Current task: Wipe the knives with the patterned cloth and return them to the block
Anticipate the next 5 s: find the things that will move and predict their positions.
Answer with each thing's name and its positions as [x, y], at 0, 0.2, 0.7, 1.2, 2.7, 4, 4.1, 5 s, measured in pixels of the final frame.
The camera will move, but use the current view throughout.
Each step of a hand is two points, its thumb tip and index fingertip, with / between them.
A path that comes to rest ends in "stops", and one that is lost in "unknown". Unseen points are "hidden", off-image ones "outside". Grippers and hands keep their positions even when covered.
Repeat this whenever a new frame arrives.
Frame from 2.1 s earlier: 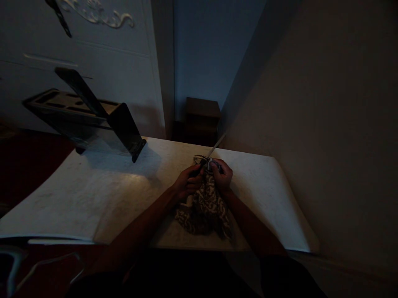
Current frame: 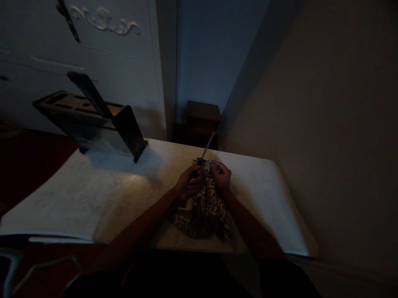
honing steel with black handle: [203, 156] [203, 156] [198, 150] [210, 155] [214, 161] [218, 164] [218, 165] [215, 164]
left hand: [200, 167]/[198, 174] [199, 167]/[198, 174] [204, 168]/[201, 170] [199, 168]/[198, 168] [195, 169]/[196, 165] [200, 169]/[193, 179] [200, 170]/[193, 179] [195, 164]/[189, 174]
right hand: [211, 164]/[210, 162] [211, 165]/[209, 162] [212, 166]/[208, 163] [213, 168]/[210, 163] [211, 167]/[210, 164] [210, 168]/[210, 168] [210, 169]/[208, 168] [206, 176]/[203, 171]

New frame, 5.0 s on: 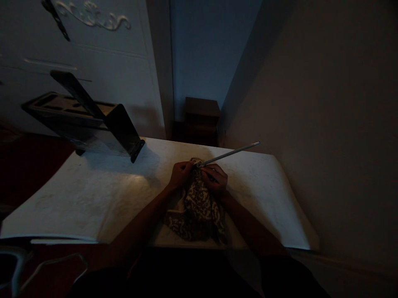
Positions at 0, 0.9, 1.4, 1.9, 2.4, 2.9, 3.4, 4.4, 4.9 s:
honing steel with black handle: [213, 161] [213, 159] [208, 151] [207, 157] [207, 158] [206, 158] [205, 158] [200, 159] [193, 150]
left hand: [192, 162]/[187, 172] [195, 166]/[192, 163] [195, 162]/[193, 161] [200, 166]/[197, 170] [200, 165]/[197, 171] [198, 164]/[196, 173] [197, 162]/[201, 172] [194, 166]/[192, 173] [194, 159]/[197, 172]
right hand: [204, 173]/[200, 169] [205, 169]/[201, 164] [203, 169]/[200, 165] [206, 165]/[205, 163] [206, 164]/[206, 163] [206, 164]/[207, 164] [207, 163]/[209, 163] [204, 167]/[206, 166] [212, 160]/[213, 160]

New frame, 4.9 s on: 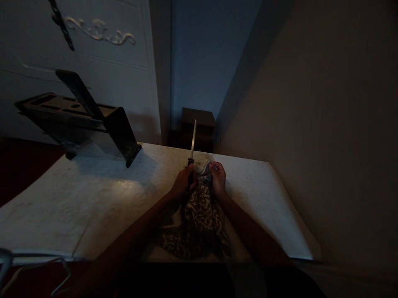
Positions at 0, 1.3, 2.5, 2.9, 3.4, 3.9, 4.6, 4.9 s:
honing steel with black handle: [192, 155] [199, 159] [215, 158] [211, 157] [217, 158] [217, 156] [212, 156] [210, 157]
brown patterned cloth: [199, 215] [195, 226] [195, 221] [196, 226] [197, 221] stops
left hand: [192, 164]/[195, 178] [199, 173]/[196, 169] [188, 165]/[189, 168] [200, 174]/[202, 173] [198, 174]/[198, 171] [200, 176]/[197, 173] [198, 176]/[197, 172] [196, 172]/[195, 171]
right hand: [210, 165]/[211, 166] [194, 175]/[191, 169] [206, 165]/[206, 165] [206, 164]/[206, 167] [209, 164]/[206, 164] [206, 164]/[204, 164] [202, 165]/[200, 165] [205, 164]/[201, 166]

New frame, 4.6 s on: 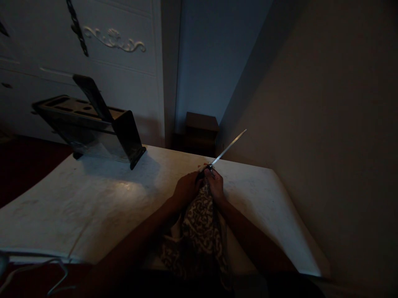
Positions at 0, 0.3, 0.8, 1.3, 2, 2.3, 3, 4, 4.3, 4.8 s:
honing steel with black handle: [216, 161] [214, 161] [206, 156] [212, 161] [211, 161] [210, 163] [210, 164] [206, 162] stops
brown patterned cloth: [197, 228] [197, 229] [196, 229] [197, 230] [196, 232] [196, 233] [198, 234] [196, 237] stops
left hand: [201, 180]/[200, 176] [199, 176]/[198, 175] [198, 172]/[199, 176] [200, 174]/[199, 175] [201, 179]/[200, 176] stops

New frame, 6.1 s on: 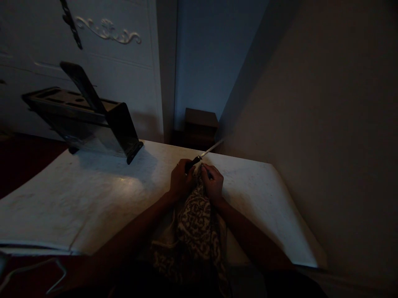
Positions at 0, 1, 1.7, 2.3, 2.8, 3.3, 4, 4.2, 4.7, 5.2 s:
honing steel with black handle: [204, 154] [202, 161] [203, 162] [199, 157] [189, 153] [177, 150] outside outside outside outside
brown patterned cloth: [194, 227] hidden [197, 209] [198, 208] [197, 208] [196, 212] [200, 190] [196, 191] [201, 182] [200, 182]
left hand: [193, 168]/[191, 163] [189, 169]/[189, 164] [192, 169]/[189, 163] [182, 158]/[178, 150] [165, 147]/[166, 147] [152, 138]/[150, 137] outside unknown

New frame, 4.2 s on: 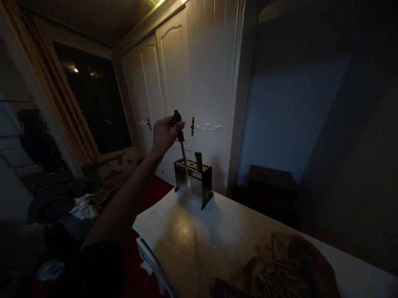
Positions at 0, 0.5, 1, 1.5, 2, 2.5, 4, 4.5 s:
honing steel with black handle: [182, 142] [179, 132] [186, 136] [188, 137] [189, 139] [190, 146] hidden [191, 163]
brown patterned cloth: [269, 272] [276, 263] [275, 261] [274, 261] [272, 263] [273, 263] [268, 272] [269, 275]
left hand: [184, 123]/[182, 125] [183, 111]/[180, 112] [188, 114]/[186, 115] [191, 116]/[188, 118] [193, 118]/[190, 119] [193, 127]/[190, 127] unknown
right hand: [297, 238]/[293, 238] [295, 239]/[291, 238] [291, 238]/[289, 237] stops

